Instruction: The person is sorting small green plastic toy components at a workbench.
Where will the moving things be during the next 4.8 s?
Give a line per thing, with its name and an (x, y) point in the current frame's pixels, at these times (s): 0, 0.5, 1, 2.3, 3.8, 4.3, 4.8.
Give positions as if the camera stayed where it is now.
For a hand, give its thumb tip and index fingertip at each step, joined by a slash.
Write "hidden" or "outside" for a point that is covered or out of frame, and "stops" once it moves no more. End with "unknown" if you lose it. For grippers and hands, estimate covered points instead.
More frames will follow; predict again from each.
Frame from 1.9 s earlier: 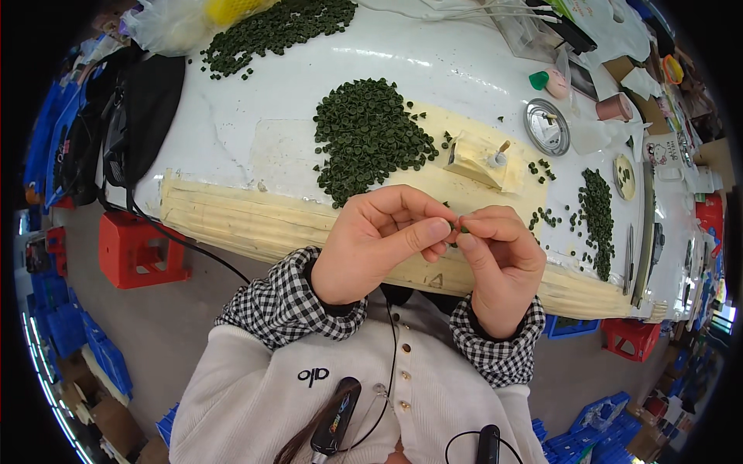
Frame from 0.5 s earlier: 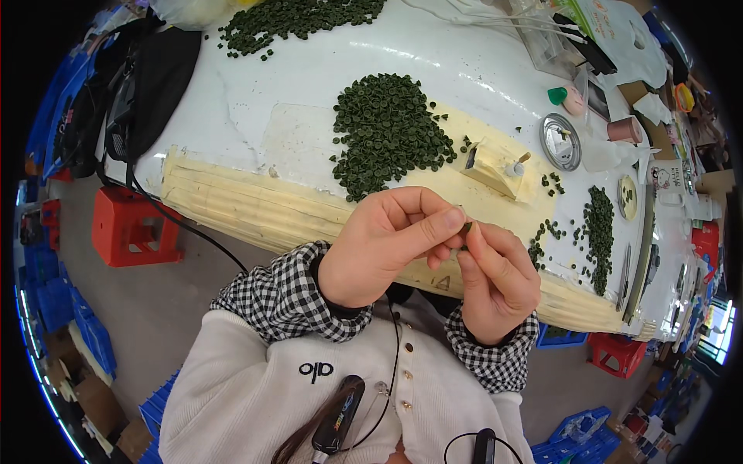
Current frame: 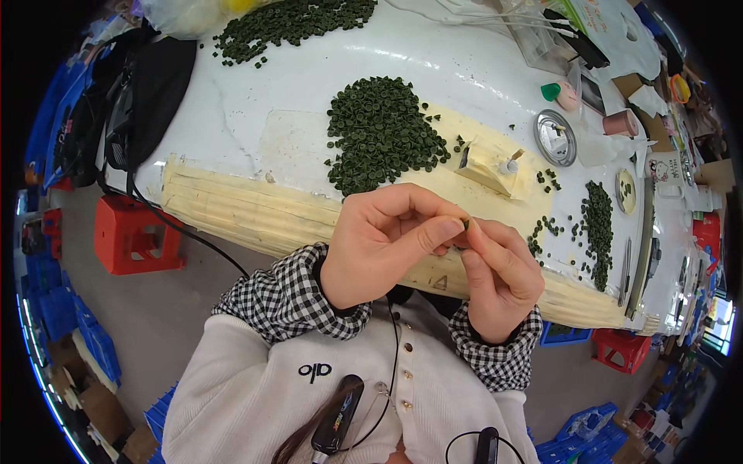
needle glue applicator: (515, 155) (515, 155) (515, 155) (515, 155) (495, 203) (543, 170) (513, 158)
small green plastic toy piece: (466, 224) (465, 221) (462, 227) (460, 235) (461, 206) (459, 205) (456, 198)
left hand: (449, 228)/(461, 219) (446, 230)/(463, 209) (445, 232)/(459, 218) (440, 244)/(453, 229) (440, 217)/(455, 199) (439, 216)/(452, 197) (439, 213)/(449, 193)
right hand: (461, 253)/(466, 224) (464, 253)/(466, 219) (461, 253)/(463, 225) (464, 255)/(459, 230) (501, 196)/(501, 189) (567, 171)/(558, 166) (527, 177)/(533, 162)

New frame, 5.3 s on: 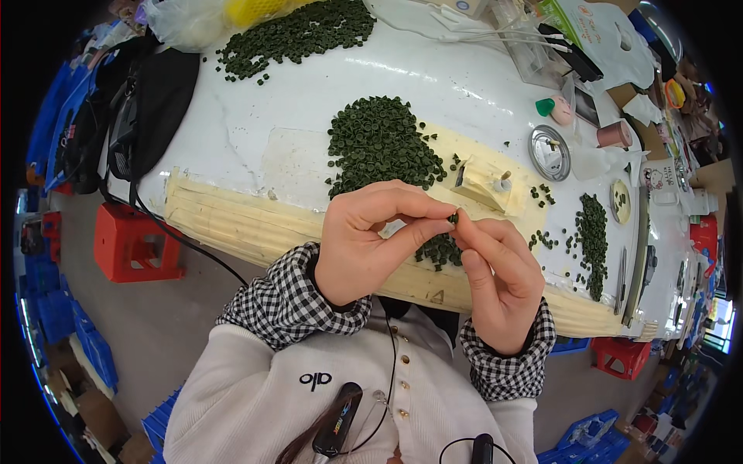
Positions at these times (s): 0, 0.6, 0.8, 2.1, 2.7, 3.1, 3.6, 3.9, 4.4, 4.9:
small green plastic toy piece: hidden hidden hidden hidden hidden (445, 229) (460, 247) (461, 247) (457, 239) (456, 239)
left hand: (432, 230)/(448, 212) (431, 231)/(446, 215) (432, 232)/(447, 216) (389, 203)/(388, 197) (420, 215)/(426, 210) (429, 227)/(448, 216) (445, 250)/(457, 240) (447, 245)/(456, 242) (444, 245)/(453, 234) (435, 248)/(449, 228)
right hand: (461, 255)/(460, 217) (463, 253)/(463, 216) (463, 258)/(460, 223) (514, 259)/(523, 259) (479, 266)/(484, 253) (473, 257)/(478, 240) (464, 259)/(472, 244) (458, 259)/(469, 246) (451, 267)/(458, 243) (452, 267)/(457, 241)

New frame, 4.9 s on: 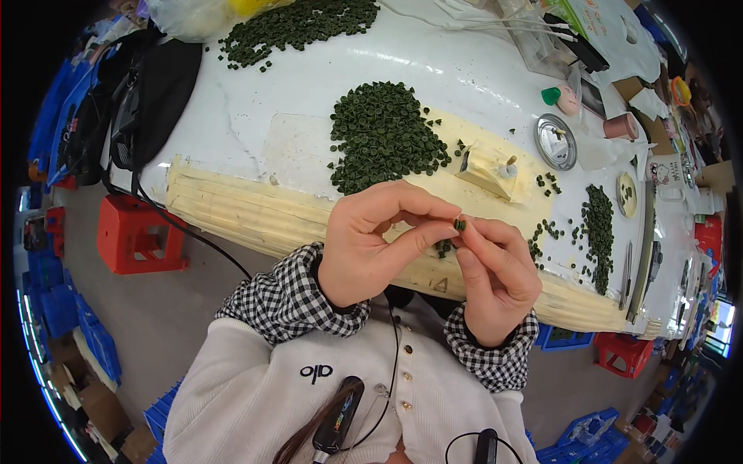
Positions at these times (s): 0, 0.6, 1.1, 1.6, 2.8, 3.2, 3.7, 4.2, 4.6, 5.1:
needle glue applicator: (511, 161) (511, 161) (511, 161) (511, 157) (540, 186) (515, 159) stops
small green plastic toy piece: (460, 225) (460, 226) (461, 221) hidden (459, 218) (452, 215) (428, 226) hidden hidden hidden
small green plastic toy piece: hidden hidden hidden hidden hidden hidden hidden (387, 195) (407, 205) (434, 219)
right hand: (456, 254)/(461, 227) (463, 248)/(463, 224) (466, 247)/(470, 222) (517, 167)/(525, 153) (544, 181)/(544, 177) (538, 169)/(547, 159) (526, 254)/(533, 251) (525, 247)/(532, 243) (513, 253)/(521, 246) (488, 259)/(490, 237)

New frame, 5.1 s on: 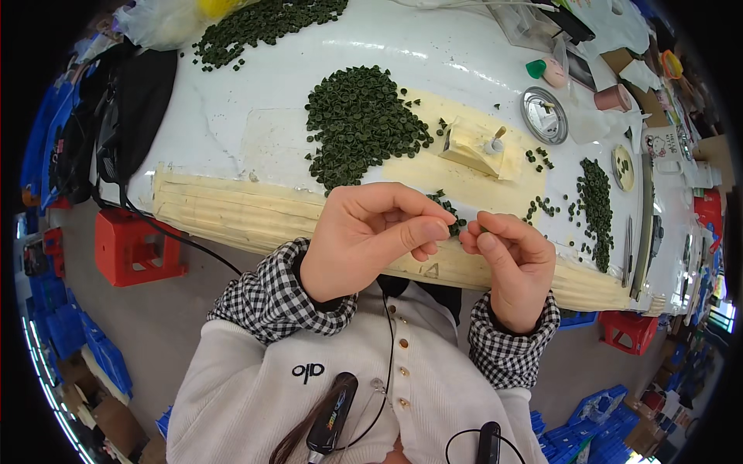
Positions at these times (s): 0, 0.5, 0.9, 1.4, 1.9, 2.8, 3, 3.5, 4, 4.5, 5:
needle glue applicator: (500, 133) (500, 133) (500, 133) (500, 133) (500, 133) (500, 133) (500, 133) (500, 133) (500, 133) (495, 134) (487, 188)
small green plastic toy piece: (418, 203) (450, 217) (454, 218) (458, 225) (457, 222) (454, 216) (454, 217) (451, 220) (450, 213) (445, 191) (447, 194)
small green plastic insert: (483, 231) (484, 228) (484, 225) (465, 222) hidden hidden hidden hidden hidden hidden hidden
left hand: (432, 228)/(443, 219) (440, 224)/(454, 204) (441, 228)/(456, 208) (440, 237)/(455, 215) (431, 229)/(453, 215) (434, 226)/(446, 207) (434, 226)/(446, 209) (433, 229)/(445, 213) (430, 223)/(443, 204) (427, 201)/(438, 183) (429, 206)/(440, 185)
right hand: (480, 242)/(480, 218) (483, 235)/(483, 221) (481, 235)/(482, 215) (462, 235)/(468, 221) (466, 239)/(464, 218) (460, 248)/(461, 214) (460, 248)/(460, 214) (456, 248)/(456, 219) (462, 240)/(463, 210) (507, 141)/(515, 126) (500, 182)/(500, 170)

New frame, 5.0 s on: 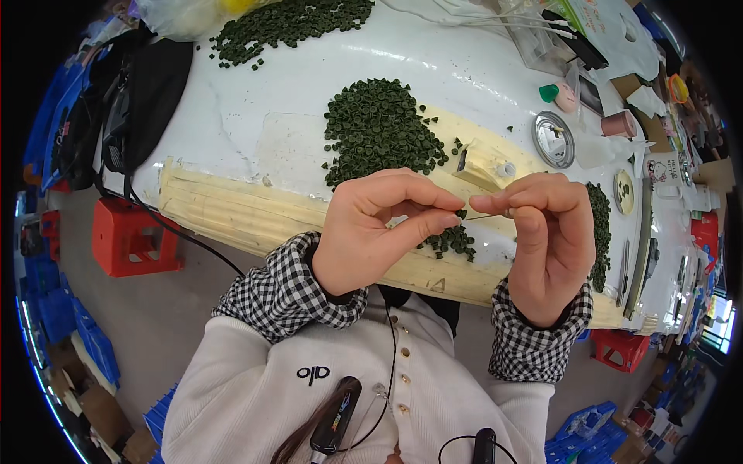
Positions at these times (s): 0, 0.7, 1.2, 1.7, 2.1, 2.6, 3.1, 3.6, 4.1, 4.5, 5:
needle glue applicator: (504, 213) (523, 203) (517, 159) stops
small green plastic toy piece: (461, 213) (461, 213) (457, 209) (458, 212) (461, 214) (460, 216) (460, 221) (415, 224) hidden hidden hidden
small green plastic insert: hidden hidden hidden hidden hidden hidden hidden hidden hidden (518, 237) (497, 244)
left hand: (443, 224)/(454, 204) (442, 222)/(456, 205) (440, 219)/(452, 199) (438, 218)/(454, 204) (440, 220)/(454, 205) (438, 222)/(454, 207) (436, 226)/(455, 214) (392, 229)/(402, 222) (365, 199)/(367, 189) (368, 205)/(366, 193) (364, 198)/(367, 191)
right hand: (515, 208)/(514, 196) (534, 193)/(538, 190) (532, 172)/(537, 158) (460, 247)/(462, 209) (465, 248)/(468, 210) (466, 249)/(466, 215) (468, 254)/(465, 221) (527, 246)/(533, 239) (520, 240)/(528, 238) (521, 244)/(527, 238) (500, 248)/(494, 229)

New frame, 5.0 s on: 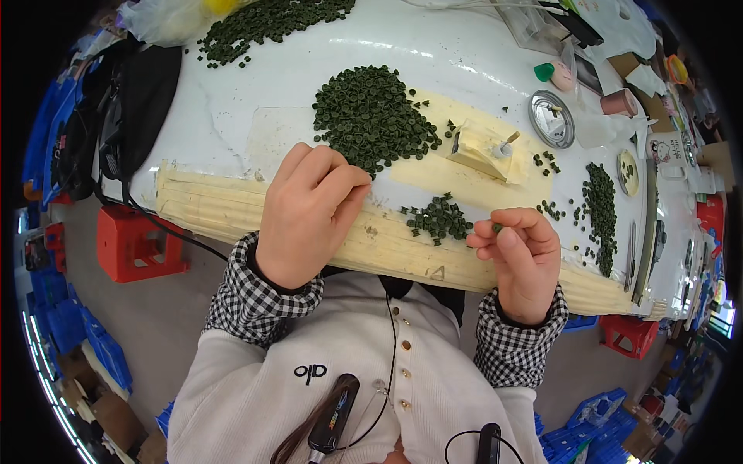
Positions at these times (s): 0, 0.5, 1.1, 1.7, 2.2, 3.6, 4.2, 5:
needle glue applicator: (512, 138) (512, 138) (512, 138) (512, 138) (512, 138) (512, 138) (507, 141) (483, 194)
small green plastic toy piece: hidden (424, 202) (452, 206) (462, 222) (455, 210) stops
small green plastic insert: (497, 229) (486, 223) (476, 221) (467, 221) hidden hidden hidden hidden
left hand: (356, 188)/(358, 179) (406, 198)/(422, 190) (433, 203)/(449, 193) (442, 232)/(456, 211) (438, 215)/(449, 197) (432, 217)/(445, 203) (433, 208)/(441, 190) (433, 214)/(442, 194)
right hand: (500, 233)/(493, 213) (479, 239)/(481, 210) (467, 234)/(477, 210) (461, 233)/(468, 211) (453, 234)/(462, 199) (462, 240)/(458, 209) (523, 141)/(530, 132) (507, 184)/(495, 175)

